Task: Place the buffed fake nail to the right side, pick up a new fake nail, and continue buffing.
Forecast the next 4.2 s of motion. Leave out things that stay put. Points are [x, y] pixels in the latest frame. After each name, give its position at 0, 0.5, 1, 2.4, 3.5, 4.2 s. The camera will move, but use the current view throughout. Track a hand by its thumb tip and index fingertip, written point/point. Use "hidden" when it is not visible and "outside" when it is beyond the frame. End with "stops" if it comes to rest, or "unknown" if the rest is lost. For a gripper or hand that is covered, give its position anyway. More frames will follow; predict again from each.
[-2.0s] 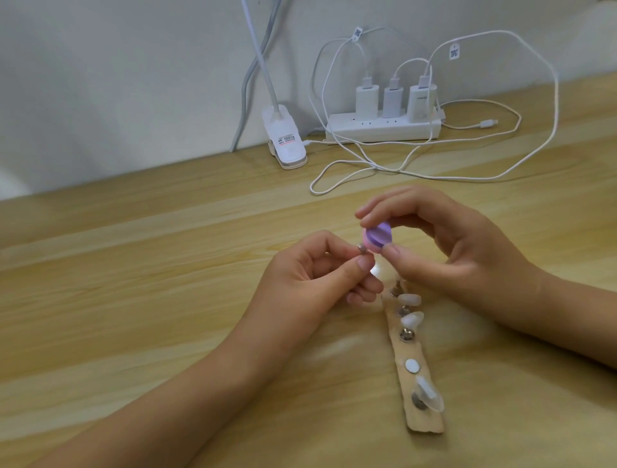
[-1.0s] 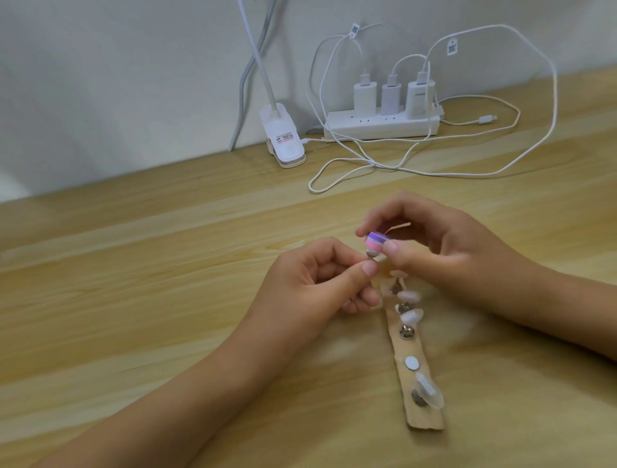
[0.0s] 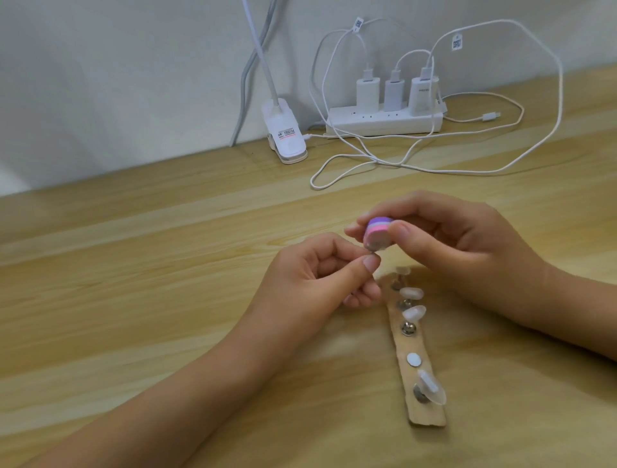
pink and purple nail buffer: [378, 233] [377, 228] [373, 236] [381, 219] [372, 243] [373, 237]
left hand: [378, 263]/[376, 270] [375, 259]/[373, 269] [372, 260]/[372, 270] [377, 260]/[361, 252] [382, 268]/[360, 270] [369, 251]/[362, 256]
right hand: [384, 224]/[364, 223] [388, 227]/[358, 212] [390, 233]/[358, 213] [398, 212]/[367, 206] [386, 230]/[359, 225] [377, 245]/[362, 224]

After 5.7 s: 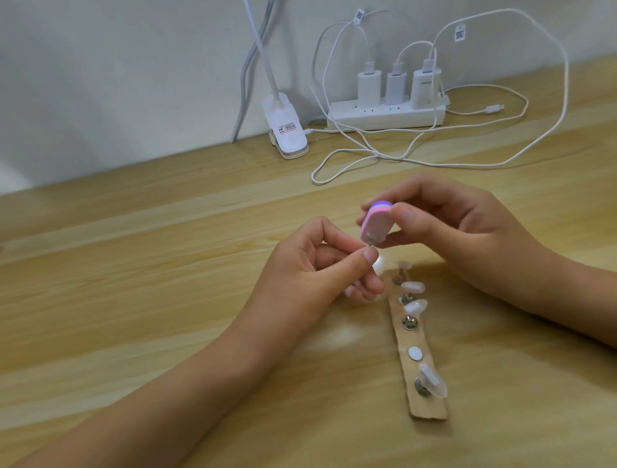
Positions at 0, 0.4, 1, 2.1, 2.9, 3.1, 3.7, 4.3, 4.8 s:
pink and purple nail buffer: [377, 222] [374, 227] [380, 217] [382, 213] [376, 228] [380, 214] [383, 216] [386, 226] [386, 231]
fake nail on metal stand: [371, 242] [373, 242] [366, 233] [359, 224] [374, 239] [377, 243] [376, 238] stops
left hand: [378, 254]/[359, 255] [375, 252]/[359, 257] [370, 246]/[355, 251] [362, 241]/[365, 225] [367, 248]/[373, 246] [376, 255]/[382, 254] [373, 253]/[366, 252] [372, 254]/[363, 258] [371, 251]/[361, 256]
right hand: [392, 212]/[369, 212] [391, 216]/[365, 215] [390, 209]/[371, 205] [383, 234]/[375, 200] [372, 240]/[366, 209] [380, 228]/[370, 204] [391, 208]/[372, 201] [393, 215]/[374, 213] [392, 216]/[374, 214]

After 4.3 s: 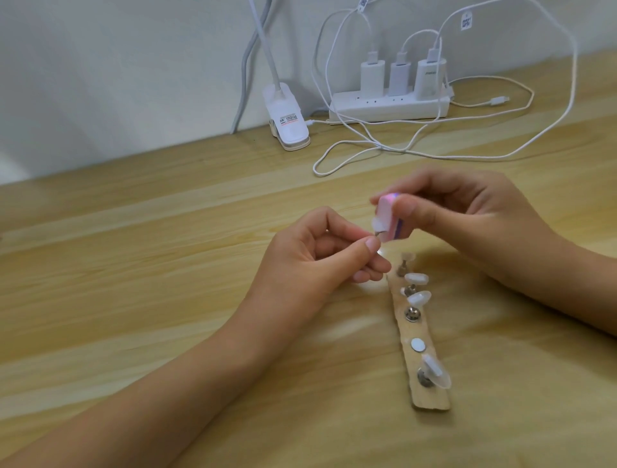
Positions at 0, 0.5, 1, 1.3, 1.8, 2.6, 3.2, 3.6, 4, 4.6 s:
pink and purple nail buffer: [389, 216] [390, 222] [411, 212] [422, 210] [410, 207] [393, 236] [399, 226] [406, 224] [404, 230] [406, 220]
fake nail on metal stand: [378, 229] [377, 230] [381, 230] [373, 226] [381, 227] hidden hidden [391, 244] stops
left hand: [375, 245]/[365, 249] [374, 242]/[364, 247] [376, 244]/[370, 244] [368, 241]/[385, 237] [373, 240]/[391, 240] [384, 251]/[388, 252] [384, 251]/[391, 254] [393, 255]/[401, 257] [396, 255]/[404, 259] [392, 254]/[406, 262]
right hand: [397, 205]/[378, 204] [396, 206]/[378, 205] [405, 189]/[384, 179] [401, 179]/[391, 196] [403, 168]/[408, 179] [394, 199]/[393, 206] [396, 192]/[396, 201] [400, 183]/[410, 196] [398, 192]/[410, 200] [402, 185]/[409, 201]

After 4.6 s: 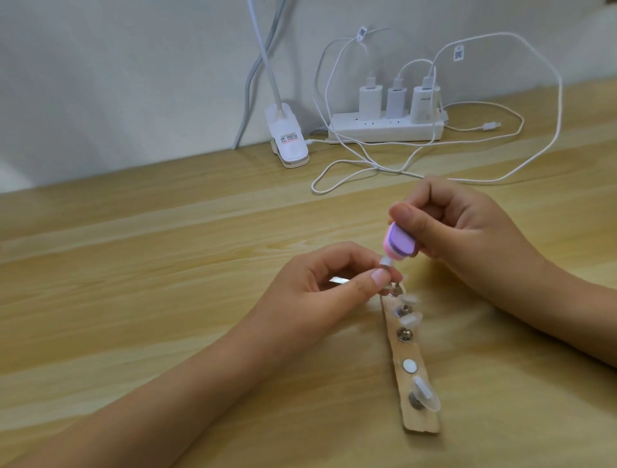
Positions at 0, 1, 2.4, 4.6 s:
pink and purple nail buffer: [399, 242] [396, 246] [386, 250] hidden
fake nail on metal stand: [386, 262] [383, 262] [372, 246] hidden
left hand: [385, 275]/[398, 284] [386, 272]/[398, 281] [376, 261]/[385, 261] unknown
right hand: [395, 210]/[402, 224] [388, 213]/[397, 232] [393, 220]/[390, 221] unknown

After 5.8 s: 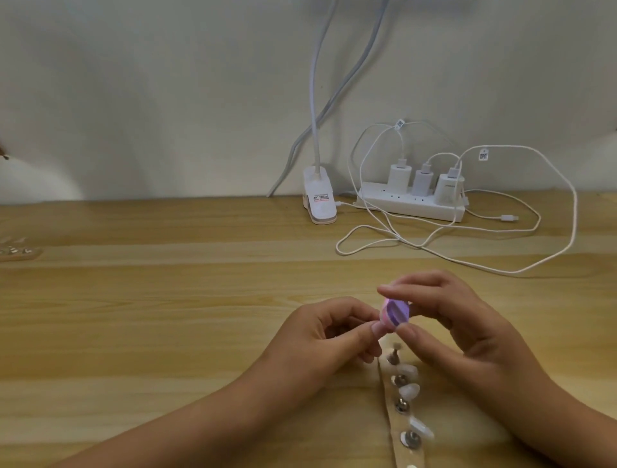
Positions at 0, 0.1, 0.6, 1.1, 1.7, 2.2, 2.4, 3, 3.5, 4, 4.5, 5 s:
pink and purple nail buffer: [394, 313] [394, 318] [396, 309] [400, 311] [394, 323] [395, 331] [395, 331] [397, 306] [395, 312] [395, 307] [399, 319] [403, 306]
left hand: [387, 326]/[396, 330] [385, 328]/[393, 332] [384, 327]/[391, 335] [388, 332]/[392, 340] [387, 330]/[391, 339] [388, 336]/[391, 345] [389, 338]/[392, 345] [387, 330]/[390, 342] [389, 332]/[386, 344] [381, 324]/[379, 333] [385, 333]/[378, 331] [382, 325]/[375, 326]
right hand: [392, 330]/[379, 295] [400, 333]/[379, 300] [393, 325]/[383, 295] [398, 328]/[384, 302] [392, 333]/[379, 306] [394, 336]/[376, 318] [397, 334]/[376, 314] [398, 318]/[381, 295] [394, 322]/[380, 298] [398, 321]/[387, 297] [408, 311]/[399, 303] [412, 315]/[401, 297]

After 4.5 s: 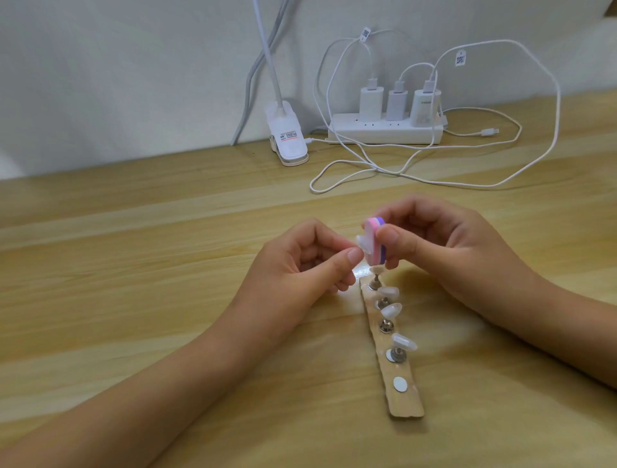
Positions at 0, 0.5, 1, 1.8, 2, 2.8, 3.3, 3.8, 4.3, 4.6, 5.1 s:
pink and purple nail buffer: [375, 240] [377, 227] [385, 222] [385, 209] [377, 233] [367, 252] [367, 250] [381, 214] [417, 223] stops
metal nail stand: [360, 245] [359, 242] [363, 247] [365, 247] [363, 246] hidden hidden [366, 251] [325, 221] [337, 264] hidden
translucent fake nail: [363, 243] [359, 234] [366, 241] [366, 239] [363, 238] hidden hidden [368, 255] [353, 310] stops
left hand: [362, 257]/[354, 257] [357, 249]/[350, 253] [365, 253]/[354, 257] [365, 252]/[363, 254] [361, 252]/[363, 250] [366, 258]/[370, 266] [369, 258]/[373, 268] [365, 256]/[369, 264] [332, 232]/[338, 223] [337, 270]/[343, 260] [362, 312]/[356, 292]
right hand: [383, 229]/[374, 225] [387, 234]/[376, 217] [400, 215]/[387, 204] [394, 213]/[382, 195] [380, 241]/[362, 217] [372, 253]/[351, 240] [374, 250]/[348, 240] [385, 222]/[368, 201] [379, 229]/[377, 238] [383, 234]/[373, 238] [390, 228]/[373, 234]

